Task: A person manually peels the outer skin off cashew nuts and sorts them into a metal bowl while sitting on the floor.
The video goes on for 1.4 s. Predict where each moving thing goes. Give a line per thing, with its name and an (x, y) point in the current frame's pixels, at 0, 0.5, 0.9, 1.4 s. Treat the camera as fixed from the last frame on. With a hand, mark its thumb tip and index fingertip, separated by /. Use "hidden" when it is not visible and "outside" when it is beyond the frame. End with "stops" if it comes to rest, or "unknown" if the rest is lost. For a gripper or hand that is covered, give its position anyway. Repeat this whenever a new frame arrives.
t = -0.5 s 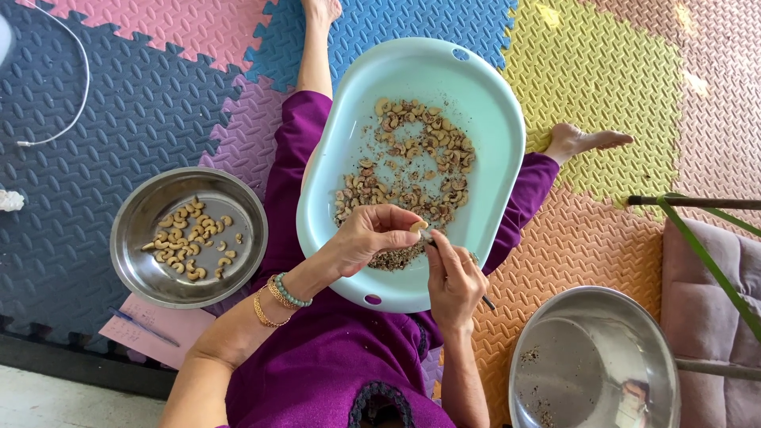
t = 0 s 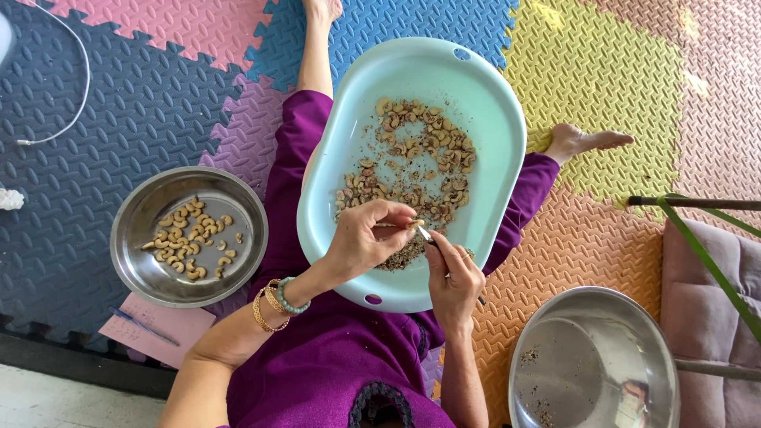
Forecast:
small peeling knife: (449, 262) (445, 243) stops
left hand: (412, 237)/(413, 214) (411, 244)/(416, 233) (414, 248)/(414, 233) (401, 228)/(396, 219)

